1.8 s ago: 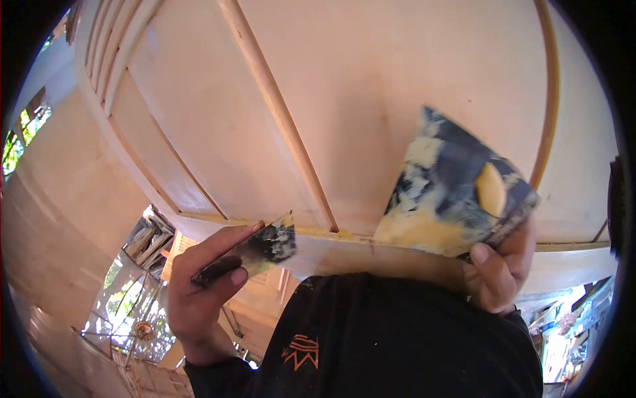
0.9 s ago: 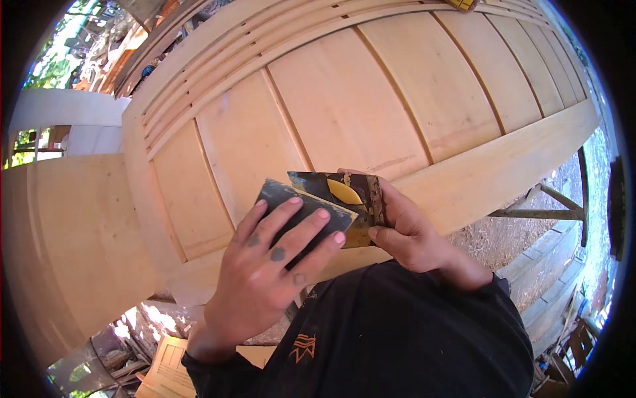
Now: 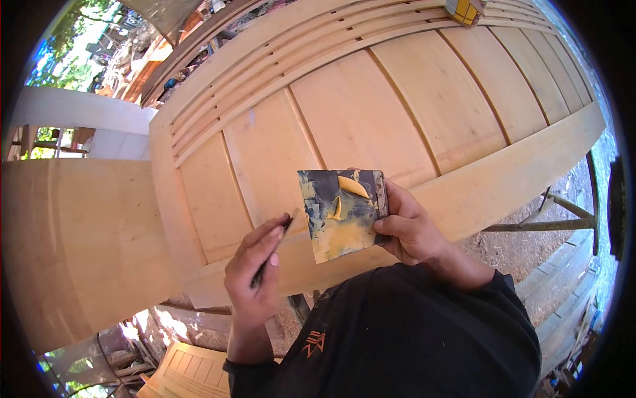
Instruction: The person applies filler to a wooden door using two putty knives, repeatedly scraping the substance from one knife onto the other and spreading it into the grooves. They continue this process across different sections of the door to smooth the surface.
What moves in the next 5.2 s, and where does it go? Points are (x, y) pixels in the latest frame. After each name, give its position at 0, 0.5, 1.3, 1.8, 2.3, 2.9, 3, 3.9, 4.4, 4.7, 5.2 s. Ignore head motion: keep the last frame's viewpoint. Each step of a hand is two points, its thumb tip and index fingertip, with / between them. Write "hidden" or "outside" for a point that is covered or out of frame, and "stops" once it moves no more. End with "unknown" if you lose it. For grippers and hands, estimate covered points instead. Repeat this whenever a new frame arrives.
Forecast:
small dark putty knife: (275, 244) (312, 252) (324, 245) (281, 245) (299, 222) (340, 214) (335, 207) (334, 207) (342, 203) (341, 179) (344, 201)
wide blue putty knife with yellow filler: (341, 212) (348, 231) (353, 212) (355, 206) (370, 203) (384, 164) (398, 141) (406, 146) (409, 143) (409, 144) (404, 148)
left hand: (280, 257)/(282, 231) (302, 282)/(331, 248) (324, 260)/(329, 245) (284, 266)/(258, 242) (290, 256)/(314, 222) (314, 234)/(351, 205) (310, 229)/(345, 197) (338, 226)/(357, 201) (334, 211)/(355, 200) (338, 186)/(347, 176) (347, 218)/(365, 198)
right hand: (378, 233)/(353, 180) (379, 250)/(349, 202) (384, 234)/(366, 186) (381, 227)/(367, 174) (397, 227)/(381, 172) (406, 180)/(393, 141) (418, 159)/(410, 122) (424, 152)/(425, 129) (426, 147)/(429, 127) (428, 149)/(428, 127) (421, 152)/(422, 132)

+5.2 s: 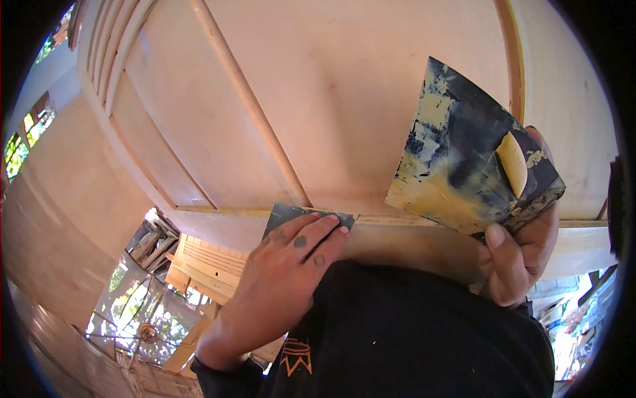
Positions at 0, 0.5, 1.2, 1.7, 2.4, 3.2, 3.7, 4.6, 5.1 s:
small dark putty knife: (306, 229) (235, 234) (298, 244) (277, 300) (298, 312) (296, 228) (304, 237) (259, 237) (260, 231)
wide blue putty knife with yellow filler: (469, 157) (468, 161) (417, 299) (416, 351) (422, 276) (449, 154) (468, 156) (458, 163) (455, 165)
left hand: (307, 267)/(345, 233) (248, 247)/(272, 204) (321, 257)/(341, 274) (284, 297)/(312, 338) (282, 336)/(342, 321) (301, 265)/(325, 229) (294, 263)/(334, 231) (246, 256)/(268, 214) (237, 256)/(270, 216)
right hand: (497, 223)/(526, 141) (500, 233)/(507, 132) (466, 330)/(480, 204) (462, 362)/(494, 286) (456, 299)/(486, 228) (476, 222)/(499, 136) (497, 229)/(523, 142) (486, 235)/(500, 135) (481, 240)/(498, 131)

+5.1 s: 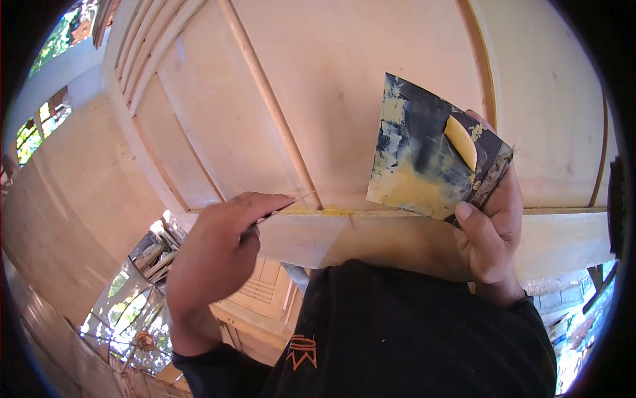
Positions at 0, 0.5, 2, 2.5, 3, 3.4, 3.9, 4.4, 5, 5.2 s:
small dark putty knife: (276, 210) (305, 196) (279, 190) (227, 224) (243, 285) (213, 264) (246, 352) (237, 347) (219, 311) (233, 339)
wide blue putty knife with yellow filler: (435, 149) (459, 151) (464, 153) (432, 173) (325, 284) (306, 353) (285, 357) (301, 334) (310, 330) (304, 332)
left hand: (254, 232)/(286, 197) (321, 242)/(342, 221) (298, 242)/(294, 227) (220, 240)/(225, 205) (259, 291)/(268, 316) (227, 272)/(212, 272) (237, 365)/(231, 323) (223, 358)/(215, 314) (222, 314)/(206, 302) (247, 340)/(244, 353)
right hand: (464, 209)/(470, 121) (486, 214)/(494, 126) (489, 213)/(505, 132) (466, 223)/(467, 131) (377, 325)/(359, 230) (354, 381)/(328, 341) (325, 382)/(279, 338) (338, 358)/(299, 303) (352, 358)/(317, 310) (345, 360)/(312, 311)

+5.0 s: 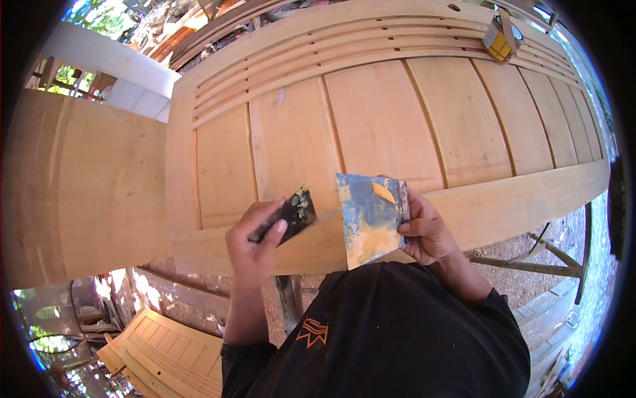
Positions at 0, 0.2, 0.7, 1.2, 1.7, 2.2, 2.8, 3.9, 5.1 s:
small dark putty knife: (288, 217) (307, 224) (292, 228) (259, 222) (309, 244) (297, 242) (291, 237) (250, 222) (289, 227)
wide blue putty knife with yellow filler: (372, 216) (368, 217) (379, 217) (361, 240) (359, 256) (354, 245) (363, 238) (361, 232) (371, 238)
left hand: (287, 223)/(282, 203) (310, 243)/(318, 233) (303, 249)/(309, 245) (249, 218)/(238, 190) (300, 242)/(290, 210) (292, 237)/(278, 211) (286, 231)/(277, 211) (245, 233)/(219, 209) (286, 229)/(268, 194)
right hand: (406, 233)/(381, 184) (402, 234)/(378, 185) (411, 233)/(388, 180) (400, 247)/(367, 198) (390, 260)/(355, 214) (393, 255)/(358, 208) (400, 248)/(371, 195) (396, 238)/(370, 192) (396, 234)/(375, 202)

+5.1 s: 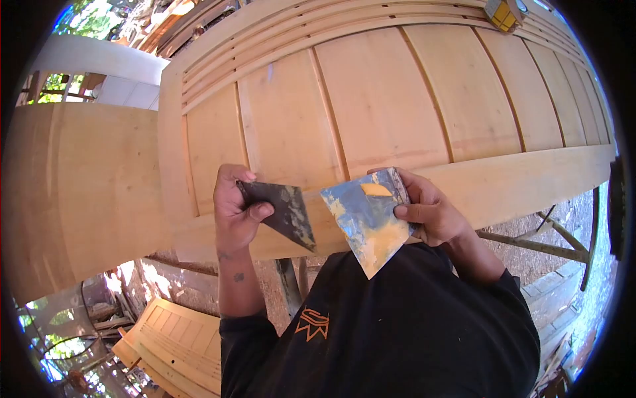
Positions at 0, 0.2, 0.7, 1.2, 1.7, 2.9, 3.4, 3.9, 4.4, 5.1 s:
small dark putty knife: (279, 210) (312, 205) (274, 217) (247, 225) (251, 227) (252, 212) (251, 212) (250, 212) (254, 221) (252, 217)
wide blue putty knife with yellow filler: (370, 218) (387, 196) (429, 137) (462, 170) (474, 175) (457, 141) (460, 142) (463, 139) (460, 138) (461, 144)
left hand: (276, 213)/(255, 176) (305, 202)/(296, 174) (267, 208)/(265, 208) (241, 210)/(245, 212) (242, 214)/(245, 215) (244, 206)/(244, 205) stops
right hand: (397, 214)/(373, 178) (411, 190)/(389, 153) (443, 137)/(439, 116) (470, 179)/(471, 149) (478, 177)/(477, 153) (464, 127)/(446, 115) (468, 126)/(449, 115) (470, 125)/(449, 117) (462, 141)/(451, 114) (465, 141)/(456, 115)

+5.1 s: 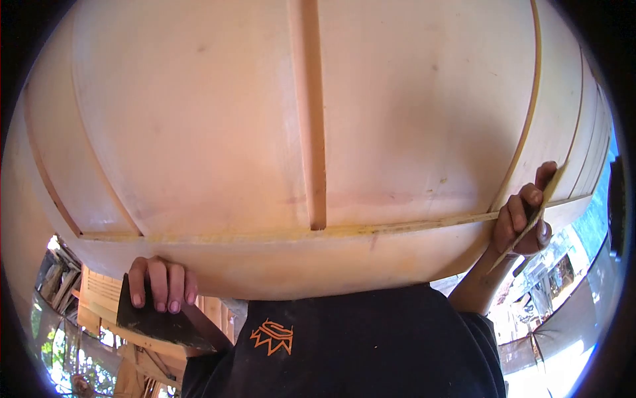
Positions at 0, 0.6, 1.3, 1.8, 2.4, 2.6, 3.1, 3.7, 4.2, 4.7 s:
small dark putty knife: (161, 320) (152, 312) (170, 316) outside (373, 371) (351, 285) (374, 236) (319, 252) (358, 282) (395, 222)
wide blue putty knife with yellow filler: (533, 217) (529, 237) (469, 191) (415, 342) (434, 315) (445, 245) (494, 152) (491, 141) (489, 142) (483, 153)
left hand: (135, 294)/(140, 306) (133, 284)/(135, 300) (150, 314)/(139, 273) outside outside/(399, 367) (299, 337)/(387, 295) (325, 286)/(388, 237) (325, 290)/(357, 242) (323, 293)/(364, 246) (364, 271)/(428, 217)
right hand: (543, 232)/(543, 155) (551, 234)/(549, 171) (480, 225)/(492, 163) (432, 354)/(454, 302) (450, 323)/(449, 270) (471, 263)/(469, 184) (524, 180)/(517, 112) (519, 176)/(525, 122) (517, 176)/(526, 124) (514, 182)/(502, 114)

